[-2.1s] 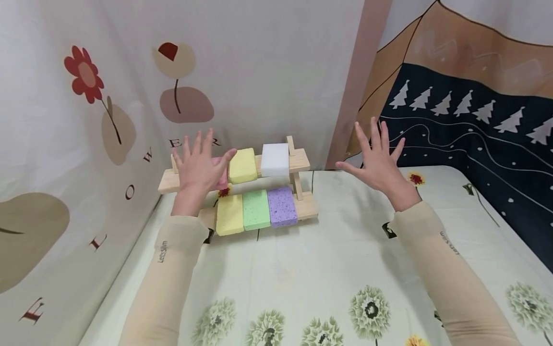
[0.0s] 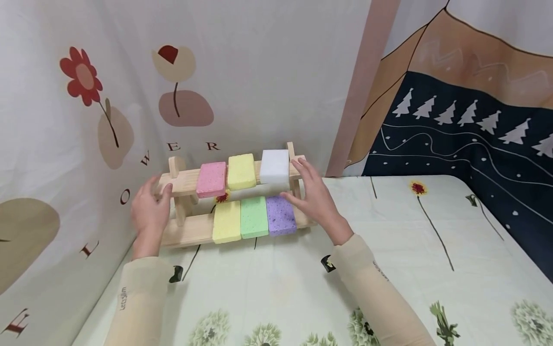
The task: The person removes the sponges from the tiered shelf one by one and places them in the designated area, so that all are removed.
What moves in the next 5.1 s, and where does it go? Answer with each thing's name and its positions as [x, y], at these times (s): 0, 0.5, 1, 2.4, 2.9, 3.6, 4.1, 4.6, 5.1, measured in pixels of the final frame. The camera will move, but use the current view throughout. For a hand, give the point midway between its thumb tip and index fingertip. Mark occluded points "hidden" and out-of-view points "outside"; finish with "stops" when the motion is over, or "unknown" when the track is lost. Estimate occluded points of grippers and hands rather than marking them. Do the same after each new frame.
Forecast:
white sponge: [275, 165] [275, 165] [273, 165] [287, 161] [307, 161] [326, 168] [337, 178] [340, 189] [340, 199]
left hand: [153, 178] [151, 184] [149, 189] [163, 222] stops
right hand: [280, 177] [274, 179] [274, 178] [292, 170] [311, 172] [332, 179] [343, 188] [345, 196] [345, 204]

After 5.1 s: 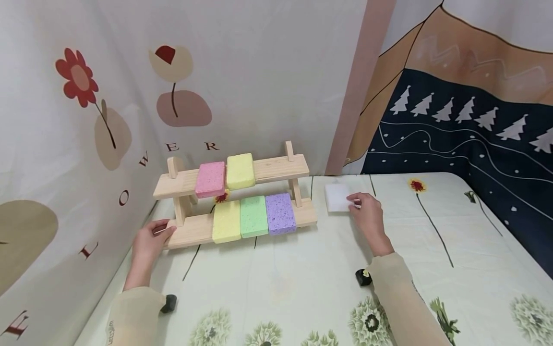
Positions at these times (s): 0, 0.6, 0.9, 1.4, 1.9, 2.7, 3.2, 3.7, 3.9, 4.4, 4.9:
yellow sponge: [240, 171] [240, 171] [240, 171] [240, 171] [240, 171] [240, 171] [240, 171] [239, 172] [239, 172] [250, 171] [268, 172]
right hand: [343, 202] [344, 203] [339, 193] [321, 183] [298, 180] [261, 177] [247, 172] [241, 172] [242, 172] [255, 172] [274, 175]

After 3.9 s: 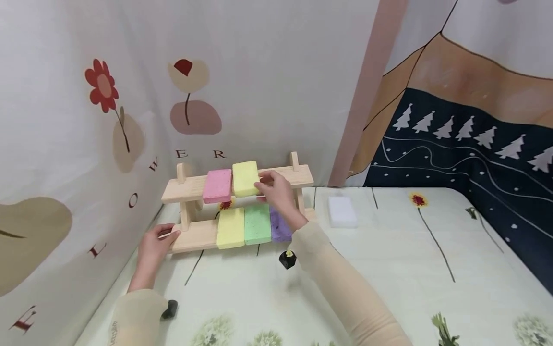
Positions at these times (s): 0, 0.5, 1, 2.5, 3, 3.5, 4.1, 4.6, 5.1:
yellow sponge: [246, 179] [256, 178] [274, 180] [334, 181] [347, 183] [354, 189] [363, 197] [368, 205] [369, 210]
right hand: [249, 179] [261, 180] [280, 183] [343, 187] [357, 190] [363, 196] [371, 204] [376, 210] [377, 216]

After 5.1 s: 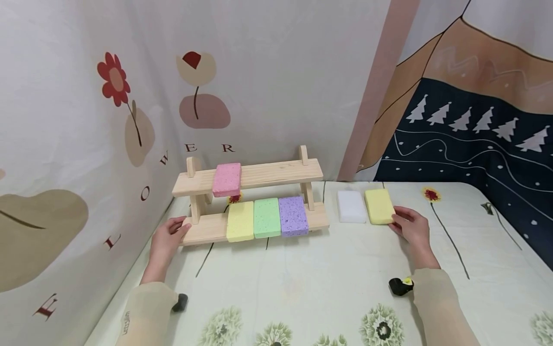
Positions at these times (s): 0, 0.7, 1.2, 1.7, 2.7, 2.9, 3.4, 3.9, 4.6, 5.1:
right hand: [388, 211] [389, 213] [393, 212] [395, 210] [390, 205] [387, 204] [377, 203] [365, 201] [345, 197] [326, 194]

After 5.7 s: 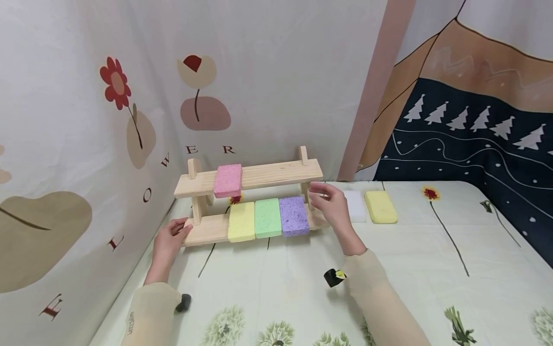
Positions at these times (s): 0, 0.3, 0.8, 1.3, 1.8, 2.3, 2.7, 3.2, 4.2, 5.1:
pink sponge: [228, 181] [228, 181] [228, 181] [228, 181] [228, 181] [227, 181] [228, 180] [235, 178] [266, 184] [292, 182]
right hand: [303, 190] [290, 187] [264, 181] [243, 179] [232, 180] [229, 181] [232, 183] [240, 182] [272, 190] [299, 189]

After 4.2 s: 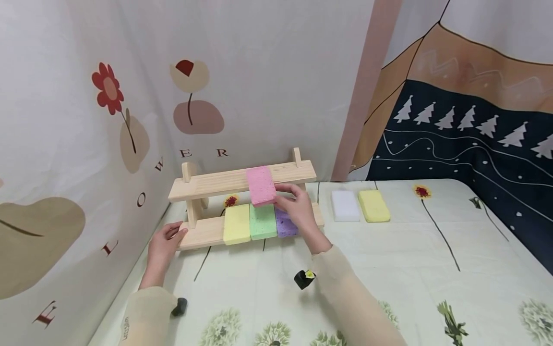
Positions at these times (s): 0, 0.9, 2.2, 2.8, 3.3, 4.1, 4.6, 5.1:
pink sponge: [261, 185] [286, 183] [337, 177] [362, 178] [381, 178] [404, 190] [406, 197] [406, 203]
right hand: [267, 192] [293, 190] [345, 186] [370, 187] [388, 188] [411, 197] [414, 204] [415, 208]

